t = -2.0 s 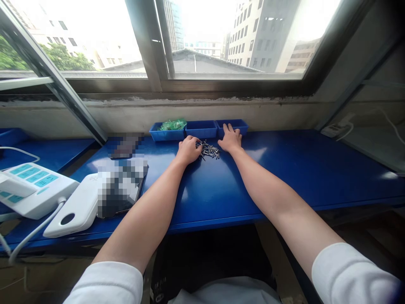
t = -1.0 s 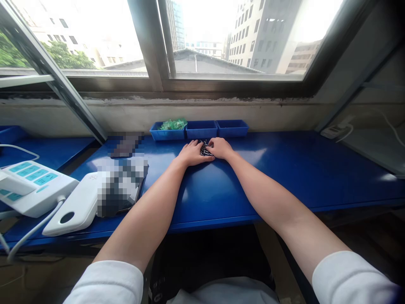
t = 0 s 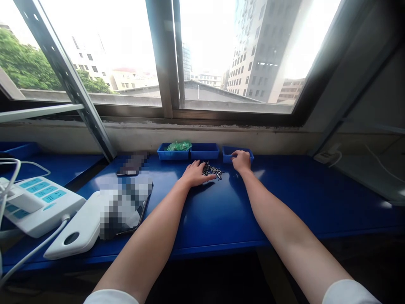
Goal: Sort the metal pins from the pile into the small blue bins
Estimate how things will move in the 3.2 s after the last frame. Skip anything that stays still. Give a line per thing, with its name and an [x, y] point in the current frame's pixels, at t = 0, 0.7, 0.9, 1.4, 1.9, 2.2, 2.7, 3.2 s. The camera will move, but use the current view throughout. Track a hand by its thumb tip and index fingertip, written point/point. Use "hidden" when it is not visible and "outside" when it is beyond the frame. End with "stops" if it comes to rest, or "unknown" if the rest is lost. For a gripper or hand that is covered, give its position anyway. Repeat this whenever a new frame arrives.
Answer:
small blue plastic bin: [237, 155] [200, 152] [200, 152] [207, 160] [210, 163] stops
left hand: [215, 176]/[206, 163] [190, 154]/[187, 151] [189, 155]/[186, 150] [195, 151]/[194, 153] [200, 152]/[198, 154] stops
right hand: [234, 157]/[232, 155] [204, 166]/[198, 158] [213, 161]/[207, 154] [201, 167]/[201, 165] [207, 168]/[203, 166] [205, 175]/[197, 176] [203, 180]/[200, 180] [203, 184]/[197, 175]

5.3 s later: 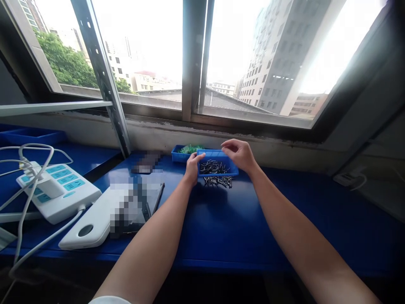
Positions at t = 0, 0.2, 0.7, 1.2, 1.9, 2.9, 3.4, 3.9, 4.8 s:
small blue plastic bin: hidden [223, 171] [226, 182] [228, 186] [227, 186] [226, 185] [227, 187] [222, 165] [250, 163]
right hand: [224, 149]/[221, 147] [215, 176]/[215, 170] [225, 176]/[226, 172] [223, 183]/[228, 158] [232, 181]/[229, 182] [238, 178]/[237, 178] [230, 154]/[229, 150] [231, 178]/[232, 167] [255, 168]/[255, 165]

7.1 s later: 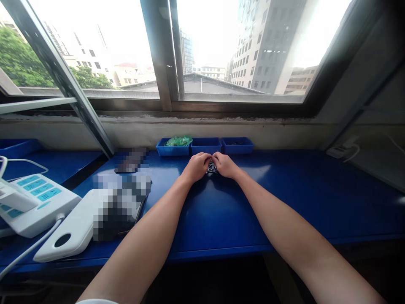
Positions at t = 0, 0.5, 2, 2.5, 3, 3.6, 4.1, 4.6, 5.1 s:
left hand: [210, 159]/[213, 157] [206, 158]/[210, 159] [215, 175]/[203, 158] [215, 174]/[206, 157] [215, 174]/[210, 159] [209, 161]/[213, 160] [209, 159]/[210, 159] [201, 157]/[198, 152] [213, 166]/[204, 157]
right hand: [213, 158]/[211, 160] [210, 158]/[211, 159] [214, 158]/[212, 155] [209, 165]/[205, 164] [211, 160]/[208, 161] [208, 158]/[210, 153] [212, 155]/[212, 157] [214, 153]/[215, 141] [213, 158]/[214, 154]

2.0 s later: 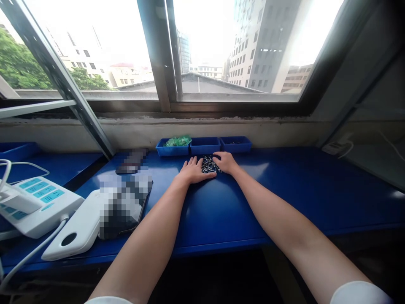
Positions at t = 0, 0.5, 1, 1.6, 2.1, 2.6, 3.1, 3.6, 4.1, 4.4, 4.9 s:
left hand: [214, 174]/[203, 158] [214, 173]/[205, 157] [214, 172]/[209, 159] [208, 160]/[212, 159] [208, 158]/[209, 159] [200, 157]/[197, 152] [212, 165]/[203, 156] [214, 169]/[207, 159] [208, 160]/[210, 156] [208, 157]/[209, 156] [205, 156]/[206, 152]
right hand: [213, 158]/[211, 155] [208, 164]/[204, 163] [210, 159]/[207, 160] [207, 157]/[209, 152] [211, 155]/[211, 156] [213, 152]/[214, 141] [213, 158]/[213, 153] [210, 163]/[208, 163] [209, 157]/[209, 161] [209, 157]/[211, 163] [214, 153]/[212, 155]

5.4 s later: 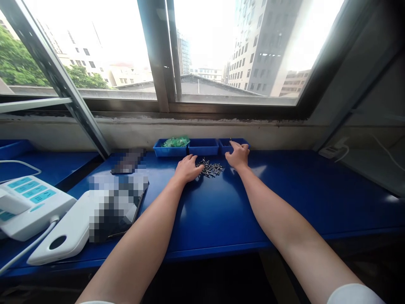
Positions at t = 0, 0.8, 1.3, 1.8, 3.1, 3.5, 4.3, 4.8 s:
left hand: [202, 165]/[198, 157] [200, 165]/[200, 160] [201, 159]/[201, 156] [205, 160]/[207, 160] [203, 155]/[197, 151] [207, 160]/[198, 155] [210, 168]/[202, 161] [204, 161]/[206, 157]
right hand: [228, 152]/[230, 142] [215, 163]/[215, 165] [210, 156]/[209, 160] [205, 157]/[207, 162] [205, 148]/[208, 144] [213, 151]/[214, 149] [207, 163]/[206, 165] [205, 159]/[205, 157]

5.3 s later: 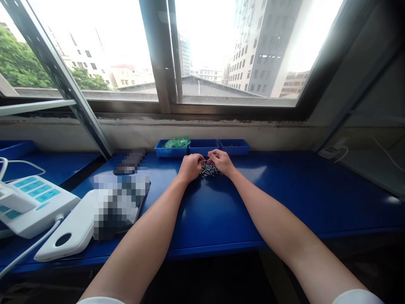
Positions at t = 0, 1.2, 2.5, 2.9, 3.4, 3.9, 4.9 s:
left hand: [204, 161]/[206, 161] [200, 162]/[199, 159] [206, 166]/[203, 162] [205, 165]/[203, 163] [203, 162]/[204, 163] [205, 161]/[207, 159] [205, 161]/[197, 154]
right hand: [208, 153]/[208, 158] [223, 158]/[228, 145] [209, 167]/[208, 167] [208, 167]/[208, 167] [208, 165]/[208, 167] [210, 156]/[210, 163] [217, 151]/[217, 146]

